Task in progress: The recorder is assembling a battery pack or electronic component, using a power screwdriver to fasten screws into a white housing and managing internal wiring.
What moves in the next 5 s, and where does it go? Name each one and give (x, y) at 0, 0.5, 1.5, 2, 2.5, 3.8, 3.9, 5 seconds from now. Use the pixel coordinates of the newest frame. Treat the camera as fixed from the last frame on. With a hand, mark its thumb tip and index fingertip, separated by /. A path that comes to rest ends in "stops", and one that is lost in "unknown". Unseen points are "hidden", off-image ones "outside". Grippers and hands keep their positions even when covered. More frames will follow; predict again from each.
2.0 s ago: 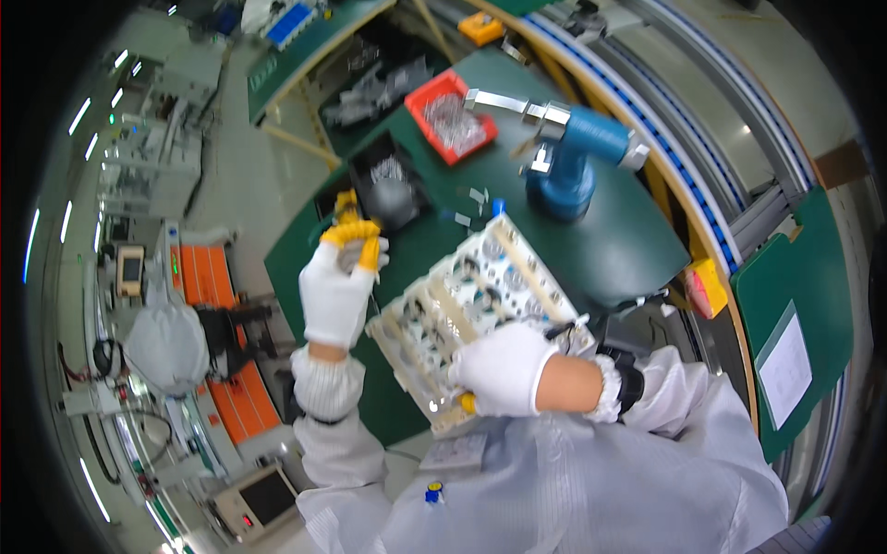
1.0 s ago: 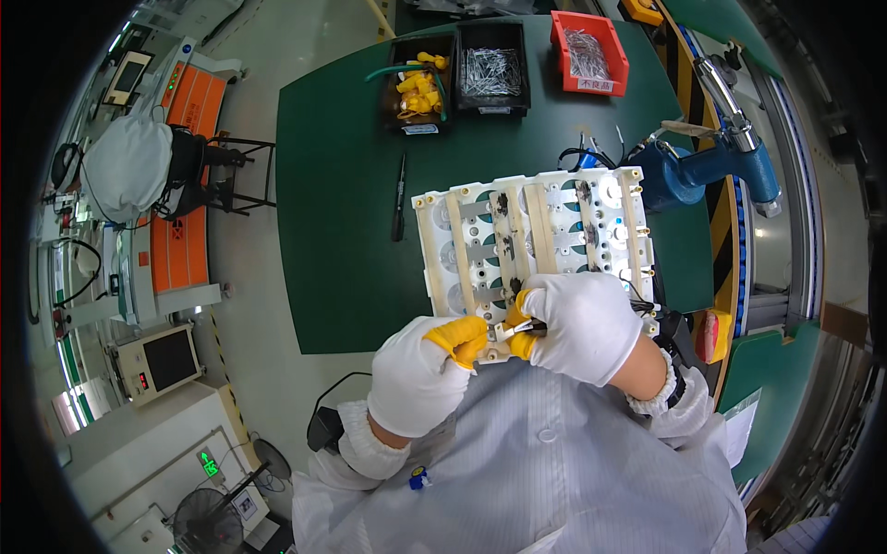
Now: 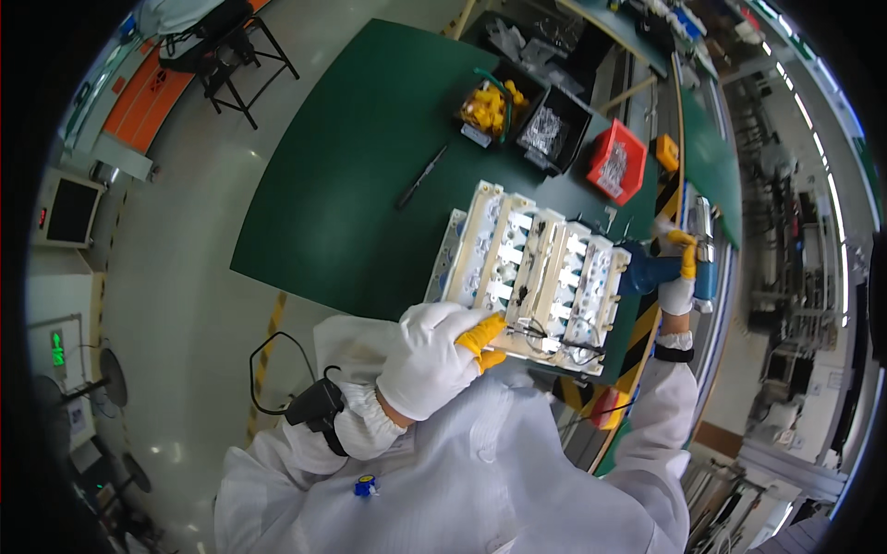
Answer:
blue pneumatic rivet gun: (665, 269) (638, 370) (605, 325) (592, 336) (653, 236) (663, 304) (663, 304) (676, 310)
black wire harness with metal tabs: (557, 342) (537, 330) hidden hidden (567, 346) (561, 344) (561, 343) (539, 334)
left hand: (489, 357)/(495, 319) (502, 354)/(511, 295) (514, 382)/(503, 383) (494, 378)/(495, 355) (483, 332)/(471, 329) (486, 326)/(489, 314) (486, 326)/(488, 315) (504, 333)/(496, 309)
right hand: (689, 246)/(672, 228) (603, 392)/(607, 376) (594, 356)/(565, 345) (574, 371)/(589, 347) (670, 196)/(659, 194) (686, 280)/(683, 263) (686, 289)/(682, 269) (561, 345)/(567, 331)

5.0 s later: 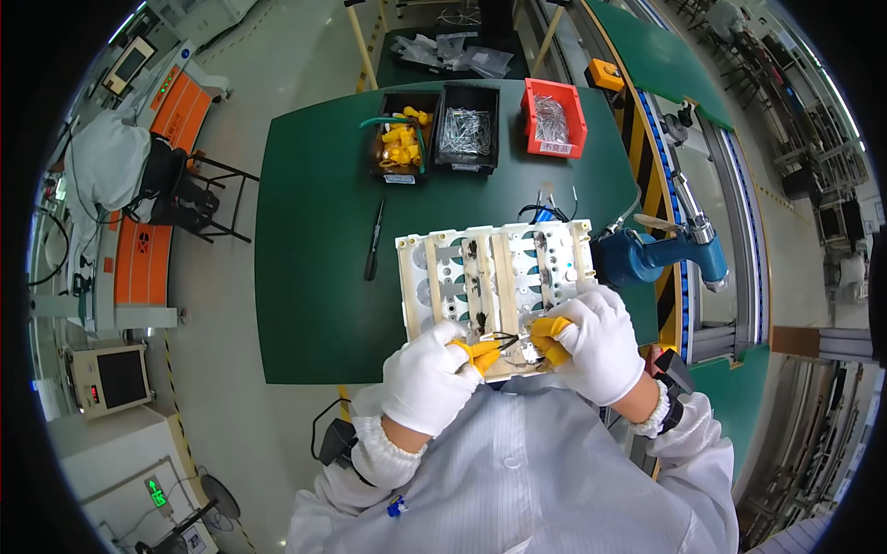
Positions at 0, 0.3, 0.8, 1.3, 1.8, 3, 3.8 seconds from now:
black wire harness with metal tabs: (521, 346) (512, 345) (498, 350) (481, 347) (476, 347) (487, 347) (484, 348)
left hand: (486, 360)/(467, 342) (478, 345)/(463, 337) (462, 355)/(454, 345) (453, 353)/(449, 335) (443, 341)/(452, 343) (458, 334)/(447, 324) (459, 327)/(447, 324)
right hand: (554, 344)/(549, 331) (538, 349)/(540, 330) (518, 336)/(511, 325) (502, 348)/(493, 339) (499, 353)/(496, 338) (517, 340)/(508, 331) (514, 340)/(505, 322)

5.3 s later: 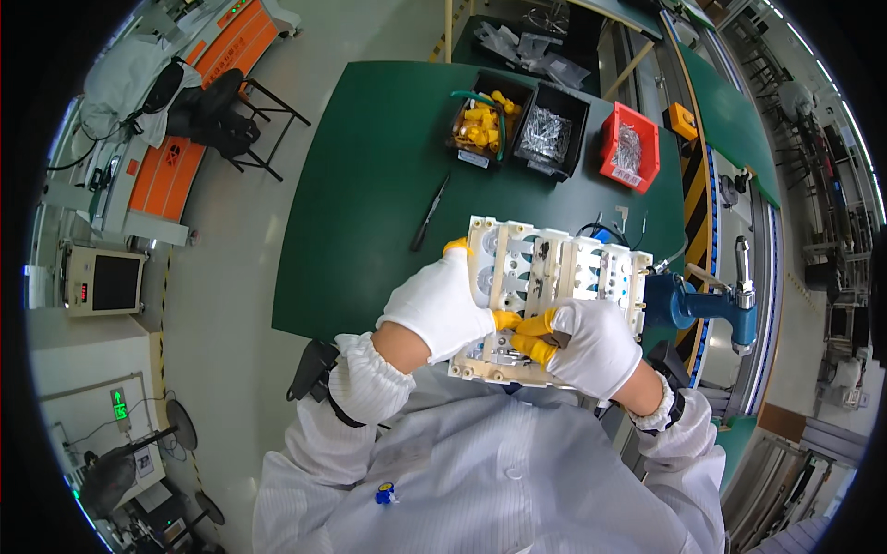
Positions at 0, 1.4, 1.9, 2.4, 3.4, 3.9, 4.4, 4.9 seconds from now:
blue pneumatic rivet gun: (704, 305) (704, 305) (704, 305) (704, 305) (704, 305) (704, 305) (703, 285) (649, 374)
black wire harness with metal tabs: (510, 352) hidden hidden hidden (525, 337) (571, 353) (575, 356) (558, 359)
small silver rivet: hidden hidden hidden (570, 121) (499, 336) (501, 330) hidden hidden
left hand: (495, 313)/(460, 269) (551, 141)/(550, 134) (535, 145)/(536, 140) (560, 125)/(555, 112) (482, 344)/(488, 330) (487, 363)/(486, 345) (512, 385)/(496, 367) (512, 376)/(501, 369)
right hand: (530, 345)/(538, 329) (520, 346)/(529, 339) (513, 344)/(517, 332) (511, 348)/(515, 337) (511, 349)/(524, 336) (622, 340)/(626, 328) (705, 260)/(693, 243) (622, 400)/(623, 381)

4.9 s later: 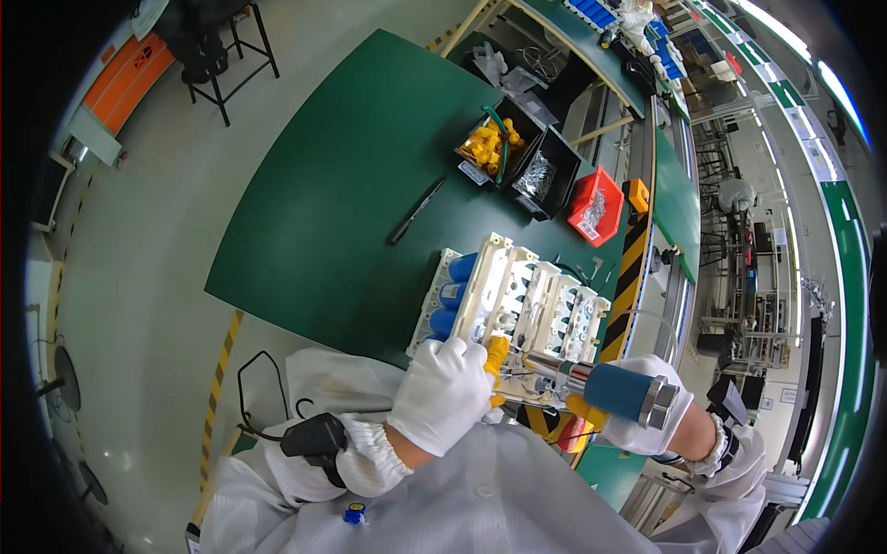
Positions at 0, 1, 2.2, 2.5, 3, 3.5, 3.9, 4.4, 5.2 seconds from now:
blue pneumatic rivet gun: (617, 395) (606, 397) (651, 297) (628, 240) (623, 237) (643, 293) (641, 350) (644, 327) (672, 327)
black wire harness with metal tabs: (527, 377) hidden (547, 375) (534, 376) (520, 373) (515, 378) (517, 379) (506, 379) hidden
left hand: (480, 388)/(470, 380) (486, 376)/(479, 371) (500, 342)/(495, 336) (488, 352)/(479, 347) (474, 354)/(478, 341) (471, 363)/(481, 350) (477, 362)/(488, 351) (484, 360)/(492, 348) (531, 338)/(527, 325)
right hand: (589, 415)/(590, 399) (602, 422)/(582, 404) (654, 265)/(644, 266) (618, 230)/(615, 229) (613, 226)/(612, 225) (642, 266)/(640, 256) (646, 341)/(644, 321) (622, 300)/(614, 290) (808, 407)/(801, 416)

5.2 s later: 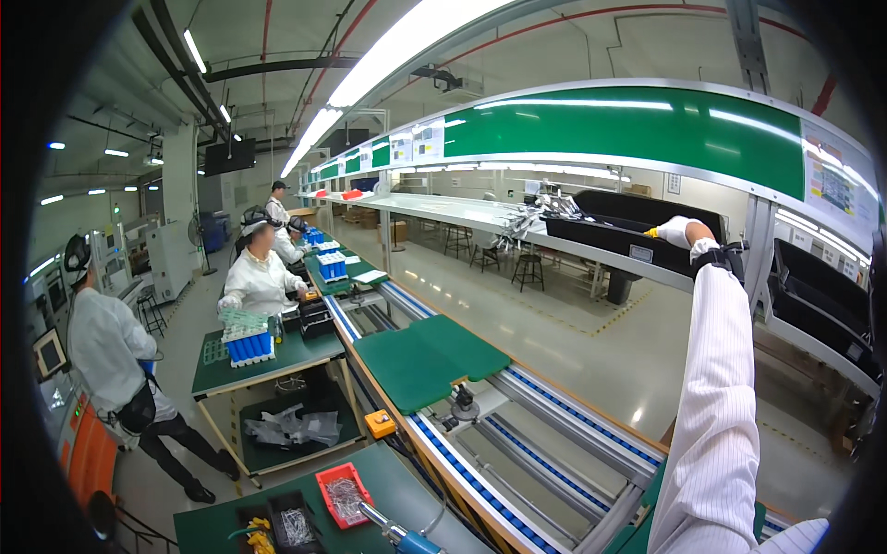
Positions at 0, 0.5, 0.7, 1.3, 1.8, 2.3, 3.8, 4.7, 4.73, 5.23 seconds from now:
black wire harness with white connector: hidden hidden (627, 161) (369, 270) (204, 549) (294, 551) outside outside outside outside
left hand: outside outside outside outside (220, 553)/(239, 543) (283, 547)/(289, 548) outside outside outside outside
right hand: (650, 231)/(662, 237) (649, 233)/(651, 235) (690, 183)/(697, 184) (445, 302)/(437, 279) outside (320, 540)/(310, 542) outside outside outside outside

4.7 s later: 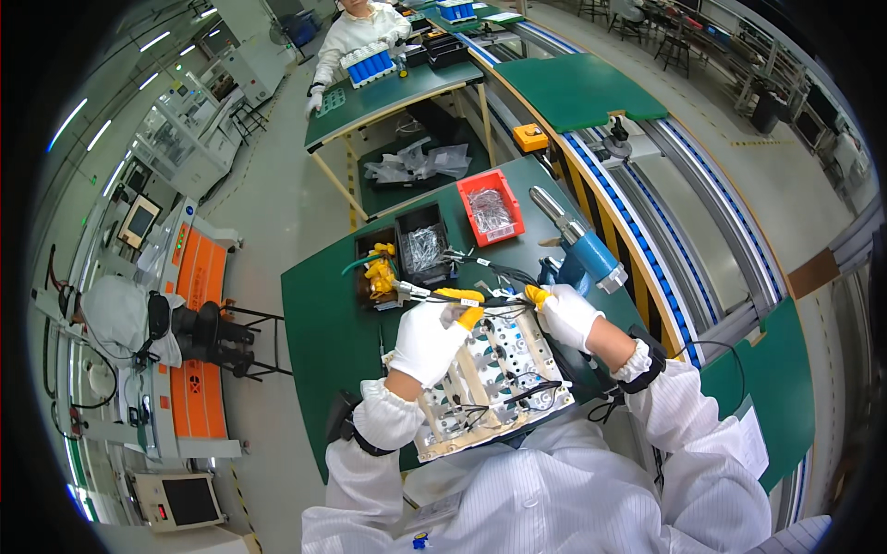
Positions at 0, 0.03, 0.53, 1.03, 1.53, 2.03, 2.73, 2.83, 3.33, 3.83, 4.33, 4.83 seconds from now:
black wire harness with white connector: (507, 301) (508, 299) (513, 323) (497, 323) (492, 325) (492, 329) (490, 329) (492, 329) (491, 320) (493, 320) (495, 319) (457, 310)
left hand: (473, 317)/(471, 304) (471, 318)/(471, 304) (472, 346)/(476, 337) (466, 366)/(470, 355) (468, 367)/(470, 352) (474, 360)/(478, 360) (479, 360)/(485, 362) (481, 359)/(483, 360) (462, 344)/(442, 314) (488, 356)/(455, 329) stops
right hand: (537, 301)/(533, 312) (537, 301)/(533, 311) (545, 310)/(545, 311) (511, 360)/(505, 345) (506, 357)/(502, 346) (509, 357)/(502, 343) (520, 358)/(509, 344) (522, 357)/(510, 342) (512, 354)/(511, 343) (518, 359)/(518, 345) (524, 353)/(516, 345) (456, 314)/(451, 301)

